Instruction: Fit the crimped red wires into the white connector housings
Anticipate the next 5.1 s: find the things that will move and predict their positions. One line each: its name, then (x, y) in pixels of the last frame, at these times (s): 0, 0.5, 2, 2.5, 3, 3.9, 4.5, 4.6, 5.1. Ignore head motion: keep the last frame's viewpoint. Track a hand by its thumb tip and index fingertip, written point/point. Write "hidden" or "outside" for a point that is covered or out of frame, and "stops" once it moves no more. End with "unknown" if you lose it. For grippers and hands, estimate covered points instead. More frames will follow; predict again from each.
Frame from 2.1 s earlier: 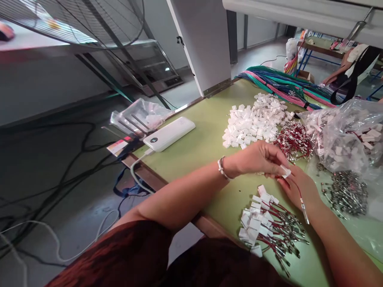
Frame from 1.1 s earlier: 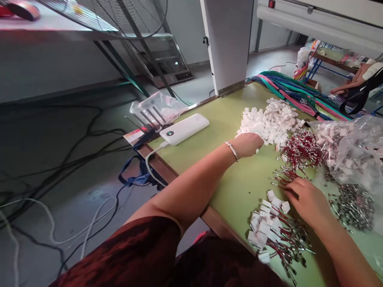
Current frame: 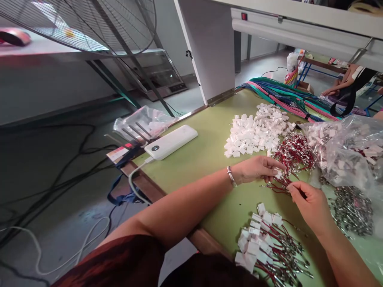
white connector housing: (278, 173) (278, 175) (278, 187) (281, 223) stops
left hand: (280, 176)/(286, 173) (282, 174)/(284, 172) (282, 196)/(281, 192) (235, 149)/(235, 146) (247, 149)/(244, 152) (270, 179)/(274, 175) (273, 185)/(278, 179) (273, 184)/(278, 179) (277, 189)/(281, 183)
right hand: (290, 187)/(288, 193) (288, 190)/(284, 195) (284, 191)/(283, 198) (275, 189)/(274, 189) (293, 183)/(291, 181) (289, 188)/(283, 189) (289, 189)/(282, 189) (289, 189)/(283, 188) (291, 188)/(288, 194)

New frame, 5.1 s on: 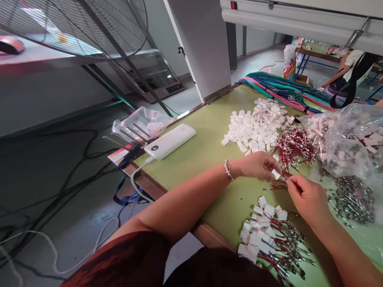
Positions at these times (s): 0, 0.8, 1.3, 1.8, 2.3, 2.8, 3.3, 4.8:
white connector housing: hidden hidden hidden (275, 158) (278, 162) (281, 170) (282, 173) (280, 166)
crimped red wire: hidden hidden hidden (299, 177) (288, 178) (290, 180) (289, 184) (285, 177)
left hand: (276, 181)/(281, 176) (271, 185)/(277, 173) (250, 167)/(247, 166) (274, 162)/(277, 160) (280, 160)/(279, 159) (284, 172)/(283, 169) (285, 172)/(284, 172) (282, 166)/(283, 166)
right hand: (290, 181)/(289, 187) (282, 186)/(282, 194) (276, 186)/(274, 188) (301, 166)/(299, 169) (289, 176)/(287, 183) (285, 176)/(285, 186) (283, 180)/(283, 189) (284, 180)/(284, 190)

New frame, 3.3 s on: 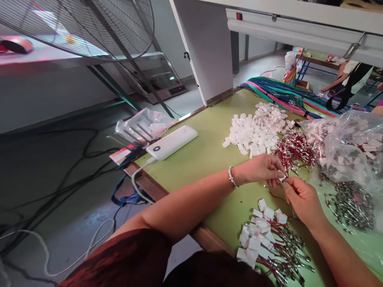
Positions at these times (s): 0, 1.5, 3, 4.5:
white connector housing: (282, 177) (280, 170) (255, 197) (255, 197)
white connector housing: hidden hidden (250, 146) (273, 166)
crimped red wire: (288, 188) (285, 181) (279, 209) hidden
left hand: (285, 176)/(284, 175) (283, 170)/(283, 170) (256, 148)/(252, 153) (274, 173)/(279, 168)
right hand: (283, 184)/(283, 193) (284, 183)/(283, 194) (277, 201)/(282, 210) (290, 178)/(289, 183)

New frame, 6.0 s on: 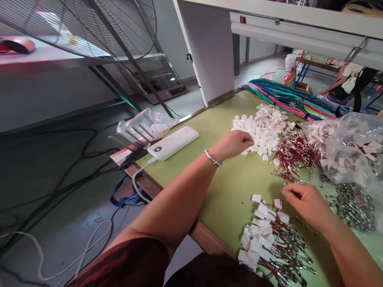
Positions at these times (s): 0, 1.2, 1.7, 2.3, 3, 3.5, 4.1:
white connector housing: hidden hidden (267, 159) (275, 163) (278, 175) (283, 181) (267, 204)
crimped red wire: hidden (291, 175) (288, 179) (287, 181) (287, 182) (289, 186) (276, 212)
left hand: (251, 142)/(253, 144) (248, 147)/(251, 150) (262, 163)/(262, 162) (273, 168)/(271, 168) (282, 174)/(282, 173) (288, 183)/(283, 180) (265, 151)/(256, 151)
right hand: (284, 193)/(282, 200) (294, 177)/(292, 171) (291, 180)/(290, 185) (289, 184)/(289, 194) (290, 185)/(289, 195) (287, 187)/(288, 195) (275, 207)/(282, 220)

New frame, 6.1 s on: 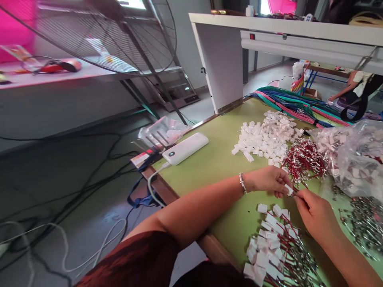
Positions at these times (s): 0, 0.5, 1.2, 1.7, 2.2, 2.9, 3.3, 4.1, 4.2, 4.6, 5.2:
white connector housing: (288, 190) (276, 209) (276, 209) (276, 209) (276, 209) (276, 209) (276, 209) (276, 209) (276, 209) (276, 209) hidden
white connector housing: hidden hidden hidden (282, 173) (283, 176) (288, 178) (286, 182) (289, 191) (289, 196) (284, 212) (289, 201)
crimped red wire: (296, 194) (287, 221) hidden hidden hidden hidden hidden hidden hidden hidden hidden
crimped red wire: hidden hidden (293, 187) (294, 188) (293, 190) (297, 188) (294, 189) (295, 194) (294, 200) (292, 217) (294, 218)
left hand: (291, 197)/(291, 193) (257, 154)/(248, 155) (250, 161)/(255, 160) (286, 175)/(287, 173) (287, 177)/(289, 174) (291, 181)/(294, 178) (291, 182)/(289, 181) (298, 196)/(292, 193) (298, 201)/(293, 197) (251, 151)/(245, 153) (263, 160)/(252, 165)
right hand: (297, 198)/(295, 205) (297, 201)/(297, 214) (298, 187)/(297, 192) (297, 190)/(295, 192) (298, 191)/(296, 199) (301, 191)/(300, 195) (301, 191)/(297, 197) (297, 198)/(295, 205) (294, 201)/(294, 209) (293, 209)/(293, 222) (299, 189)/(301, 195)

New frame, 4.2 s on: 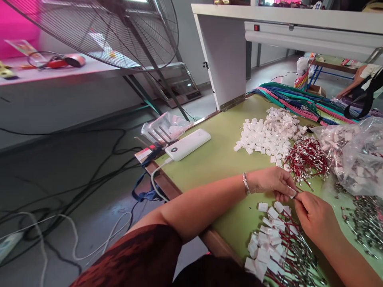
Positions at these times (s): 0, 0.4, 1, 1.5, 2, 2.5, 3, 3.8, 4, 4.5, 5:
white connector housing: (292, 193) (287, 209) (292, 198) stops
white connector housing: hidden hidden hidden (268, 164) (286, 170) (288, 174) (291, 182) (292, 191) (278, 200) (278, 205) (278, 205)
white connector housing: hidden hidden hidden hidden hidden hidden hidden hidden hidden (268, 155) (284, 168)
crimped red wire: (297, 197) (295, 215) stops
crimped red wire: hidden hidden (300, 186) (298, 188) (299, 187) (297, 186) (299, 188) (299, 193) (288, 209) hidden hidden
left hand: (301, 199)/(296, 195) (254, 148)/(247, 149) (265, 157)/(255, 161) (266, 169)/(269, 163) (288, 169)/(291, 169) (294, 175)/(287, 173) (297, 182)/(290, 180) (304, 186)/(296, 186) (274, 149)/(267, 148) (264, 161)/(266, 159) (283, 167)/(286, 166)
right hand: (297, 198)/(296, 207) (296, 207)/(295, 219) (302, 187)/(304, 193) (300, 191)/(299, 192) (302, 189)/(302, 197) (303, 190)/(301, 195) (302, 192)/(303, 201) (299, 194)/(299, 203) (291, 211)/(292, 221) (303, 185)/(300, 185) (306, 186)/(304, 187)

